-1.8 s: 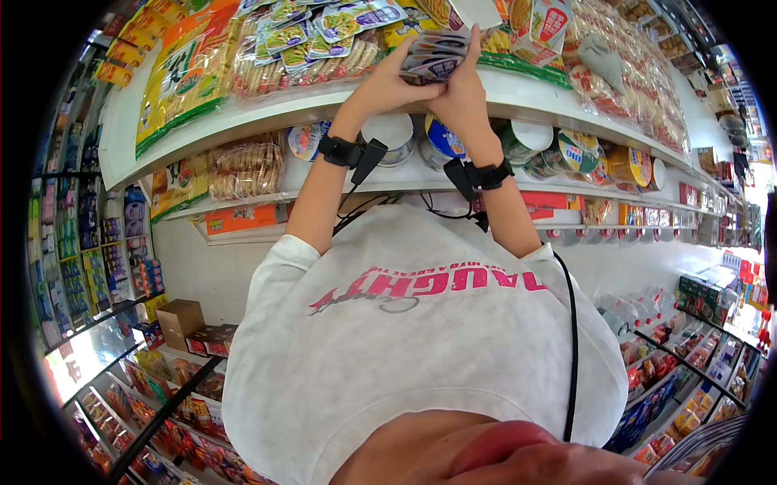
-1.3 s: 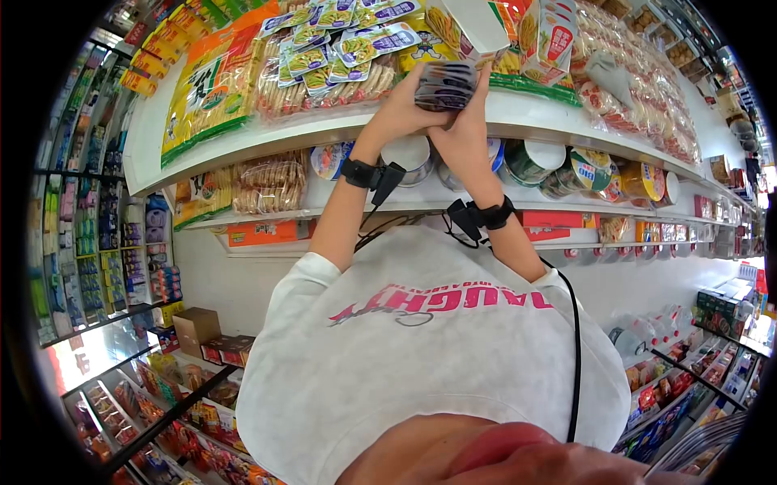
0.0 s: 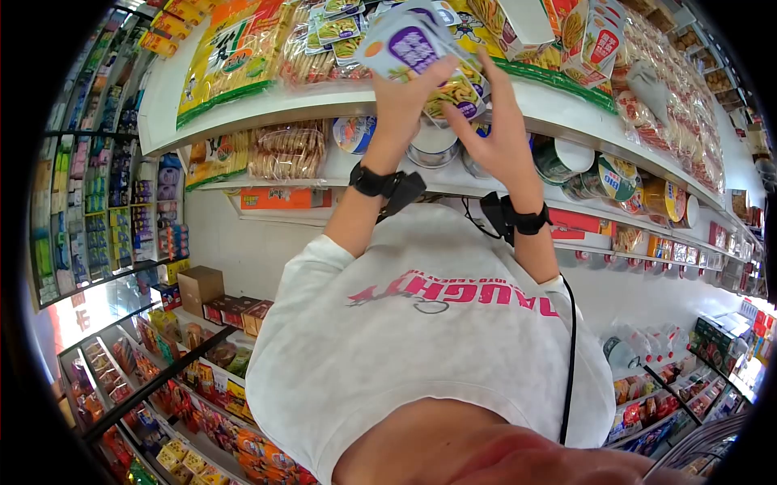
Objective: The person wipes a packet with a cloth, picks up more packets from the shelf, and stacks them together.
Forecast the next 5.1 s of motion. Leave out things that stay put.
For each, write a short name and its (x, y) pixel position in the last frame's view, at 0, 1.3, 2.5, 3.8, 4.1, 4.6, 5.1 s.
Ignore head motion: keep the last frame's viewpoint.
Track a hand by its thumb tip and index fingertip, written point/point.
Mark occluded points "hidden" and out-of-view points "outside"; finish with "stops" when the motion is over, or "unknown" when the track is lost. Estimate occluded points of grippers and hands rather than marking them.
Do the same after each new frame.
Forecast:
bunch of purple-and-white snack packets: (421, 61) (317, 126) (327, 128) (308, 128) (310, 125) (330, 97) (386, 115)
purple-and-white snack packet: (410, 20) (410, 20) (401, 25) (349, 110) hidden hidden hidden
left hand: (449, 64)/(432, 48) (316, 120)/(324, 107) (301, 120)/(318, 108) (318, 117)/(314, 106) (357, 121)/(339, 104) (380, 116)/(356, 95) (412, 134)/(381, 103)
right hand: (447, 110)/(484, 52) (403, 47)/(399, 26) (380, 61)/(378, 26) (328, 150)/(316, 109) (315, 161)/(300, 105) (324, 128)/(322, 81) (367, 64)/(409, 16)

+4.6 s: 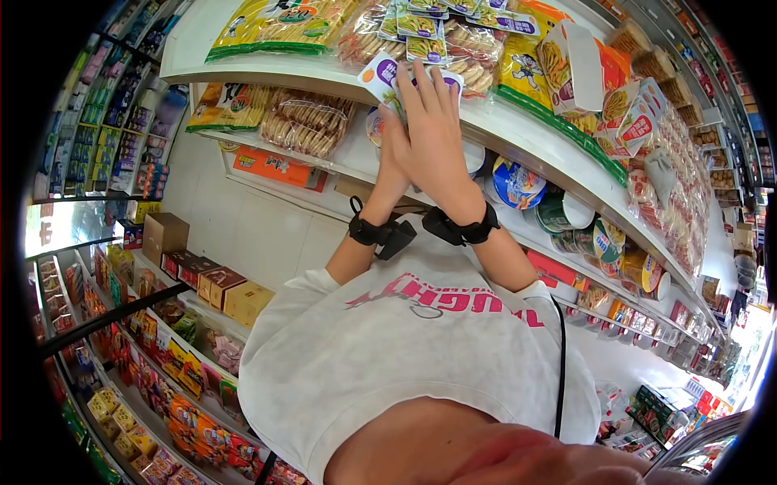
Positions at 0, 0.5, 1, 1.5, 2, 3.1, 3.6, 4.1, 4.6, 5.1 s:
bunch of purple-and-white snack packets: (401, 87) (441, 124) (407, 95) (398, 102) (493, 72) (553, 107) (554, 109) (554, 112) (566, 114) (547, 101)
left hand: (438, 124)/(421, 95) (460, 151)/(439, 111) (403, 105)/(395, 89) (370, 107)/(396, 86) (516, 104)/(496, 77) (556, 149)/(556, 94) (557, 155)/(549, 72) (561, 140)/(555, 76) (572, 149)/(558, 83) (565, 114)/(546, 65)
right hand: (386, 115)/(404, 70) (468, 76)/(519, 52) (418, 114)/(445, 78) (408, 126)/(452, 82) (485, 132)/(554, 95) (530, 129)/(572, 102) (530, 141)/(561, 104) (531, 133)/(570, 104) (543, 131)/(605, 107) (525, 115)/(586, 90)

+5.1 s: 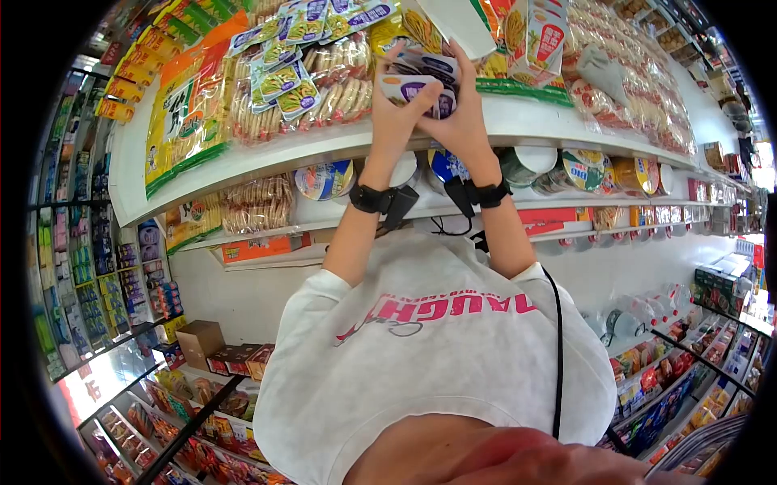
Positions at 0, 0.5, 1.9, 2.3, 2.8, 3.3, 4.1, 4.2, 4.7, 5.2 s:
bunch of purple-and-white snack packets: (420, 82) (436, 75) (447, 75) (450, 77) (441, 74) (448, 69) (442, 82) (445, 83) (439, 77) (434, 86)
purple-and-white snack packet: (280, 81) (280, 81) (384, 79) (407, 80) hidden hidden hidden hidden hidden hidden
left hand: (441, 86)/(402, 44) (448, 102)/(411, 53) (409, 105)/(352, 64) (420, 111)/(386, 67) (444, 127)/(388, 58) (458, 118)/(407, 64) (449, 130)/(421, 55) (449, 135)/(426, 54) (447, 126)/(422, 57) (442, 124)/(420, 53)
right hand: (407, 110)/(454, 43) (419, 99)/(442, 63) (423, 98)/(442, 64) (421, 96)/(434, 70) (417, 104)/(432, 64) (427, 92)/(444, 60) (416, 104)/(460, 49) (414, 106)/(484, 48) (410, 121)/(449, 63) (393, 124)/(445, 61)

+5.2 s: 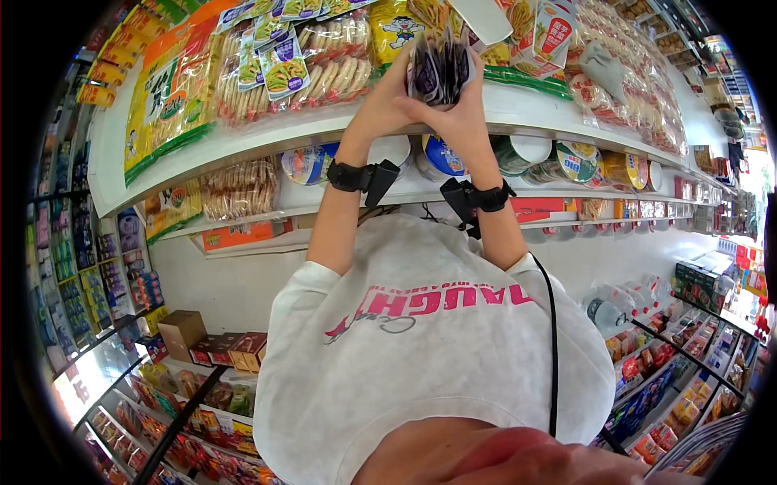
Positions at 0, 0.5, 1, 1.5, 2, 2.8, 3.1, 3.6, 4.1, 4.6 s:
bunch of purple-and-white snack packets: (439, 69) (443, 73) (450, 71) (452, 66) (455, 64) (442, 67) (450, 67) (451, 69) (435, 70) (440, 71)
left hand: (445, 109)/(425, 34) (461, 114)/(427, 22) (459, 114)/(430, 30) (455, 108)/(435, 43) (448, 105)/(432, 28) (413, 88)/(405, 20) (429, 90)/(422, 30) (461, 105)/(431, 35) (458, 99)/(431, 38) (456, 97)/(431, 38)
right hand: (396, 106)/(453, 44) (418, 108)/(467, 33) (439, 83)/(467, 38) (434, 87)/(461, 46) (437, 82)/(458, 43) (441, 81)/(454, 51) (442, 78)/(458, 45) (487, 72)/(470, 41) (462, 69)/(458, 50) (467, 66)/(460, 40)

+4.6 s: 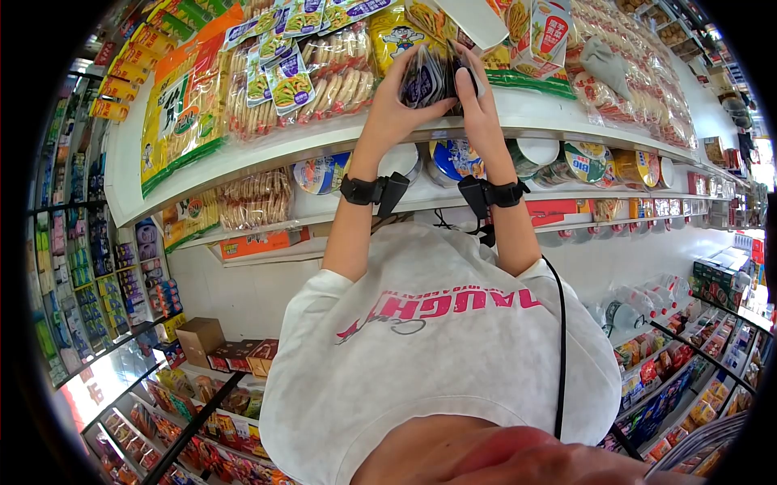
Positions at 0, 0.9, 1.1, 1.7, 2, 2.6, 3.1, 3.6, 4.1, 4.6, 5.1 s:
bunch of purple-and-white snack packets: (437, 79) (441, 79) (443, 80) (452, 81) (455, 81) (453, 81) (448, 80) (436, 79) (439, 77) stops
left hand: (455, 103)/(427, 46) (455, 104)/(427, 48) (455, 104)/(427, 47) (451, 103)/(426, 46) (451, 102)/(427, 46) (449, 102)/(422, 45) (449, 101)/(422, 46) (450, 116)/(422, 42) (445, 121)/(413, 31) (447, 120)/(409, 29) (457, 120)/(416, 28)
right hand: (462, 72)/(454, 46) (479, 72)/(461, 55) (476, 75)/(466, 59) (468, 92)/(476, 61) (491, 77)/(473, 59) (478, 70)/(476, 54) (468, 79)/(487, 59) (408, 112)/(448, 39) (410, 104)/(438, 51) (418, 99)/(435, 53) (425, 90)/(436, 54)

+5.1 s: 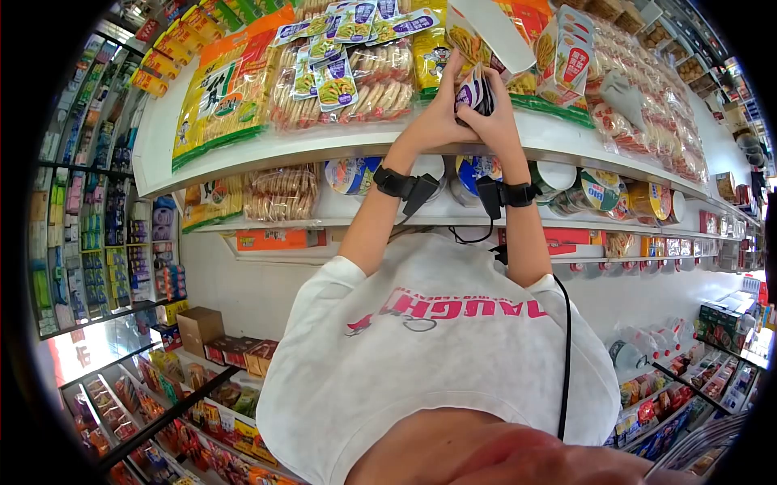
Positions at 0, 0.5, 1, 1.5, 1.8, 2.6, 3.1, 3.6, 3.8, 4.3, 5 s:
bunch of purple-and-white snack packets: (475, 95) (491, 97) (486, 100) (481, 99) (476, 99) (478, 101) (477, 103) (482, 96) (475, 101) stops
purple-and-white snack packet: (335, 82) (335, 82) (335, 82) (335, 82) (335, 82) (346, 73) (413, 61) (471, 95) hidden hidden hidden
left hand: (485, 135)/(456, 48) (503, 141)/(481, 53) (467, 128)/(464, 109) (461, 131)/(464, 108) (399, 77)/(395, 63) (349, 90)/(341, 65) (418, 73)/(412, 60) (456, 117)/(464, 90) (444, 117)/(454, 91) (331, 77)/(317, 64) (312, 101)/(305, 96)
right hand: (459, 105)/(471, 73) (479, 99)/(487, 76) (467, 97)/(485, 73) (467, 99)/(483, 76) (468, 100)/(483, 75) (469, 101)/(484, 77) (468, 101)/(482, 78) (455, 106)/(480, 73) stops

